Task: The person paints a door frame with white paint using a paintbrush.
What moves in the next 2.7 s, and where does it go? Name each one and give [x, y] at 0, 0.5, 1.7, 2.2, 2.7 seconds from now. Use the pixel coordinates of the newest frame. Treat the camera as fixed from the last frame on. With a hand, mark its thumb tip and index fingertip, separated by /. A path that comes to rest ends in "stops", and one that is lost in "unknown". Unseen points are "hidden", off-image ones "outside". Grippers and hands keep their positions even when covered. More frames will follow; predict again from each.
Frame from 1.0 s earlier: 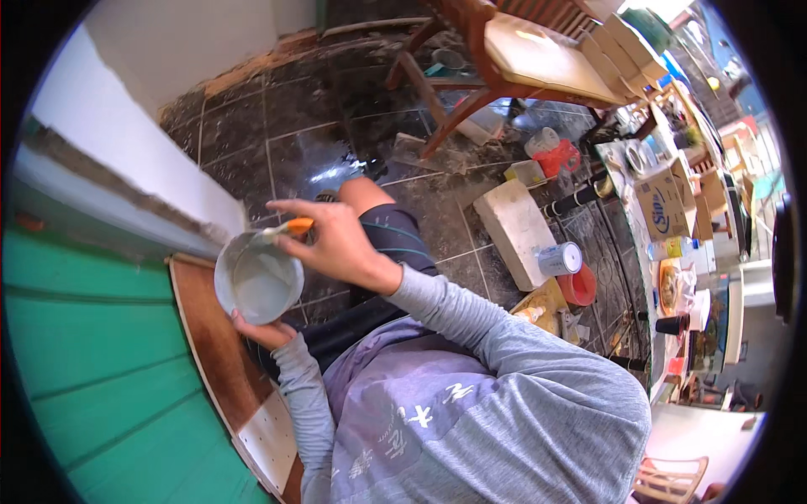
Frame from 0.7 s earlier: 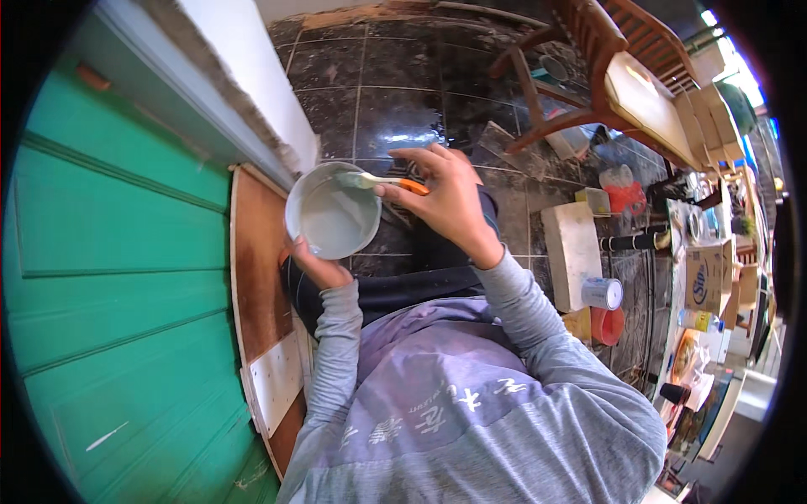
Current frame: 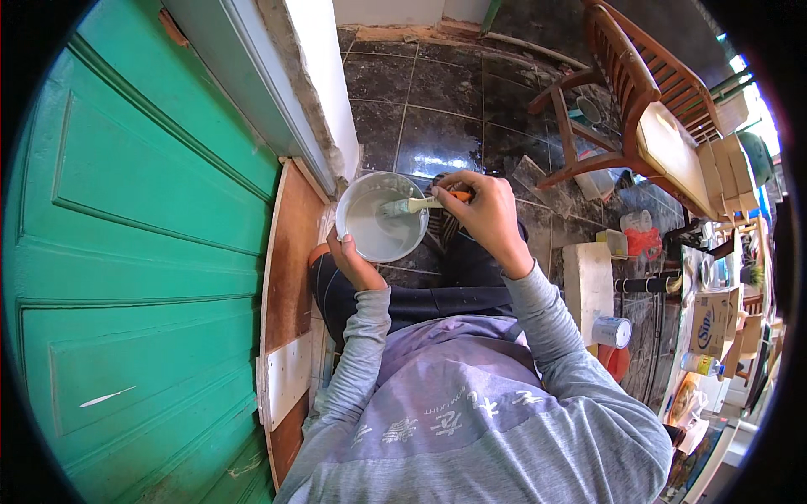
round plastic paint tub: [381, 217] [371, 214] [360, 167] [366, 170] [336, 160]
orange-handled paintbrush: [426, 202] [405, 206] [363, 154] [374, 161] [348, 134]
yellow-green square water dipper: [613, 243] [613, 243] [614, 243] [617, 246] [561, 329]
left hand: [343, 236]/[342, 219] [330, 228]/[339, 216] [344, 161]/[325, 160] [339, 165]/[330, 158] [304, 158]/[312, 153]
right hand: [439, 192]/[445, 186] [504, 175]/[510, 179] [614, 254]/[615, 266] [618, 260]/[617, 269] [555, 349]/[548, 355]

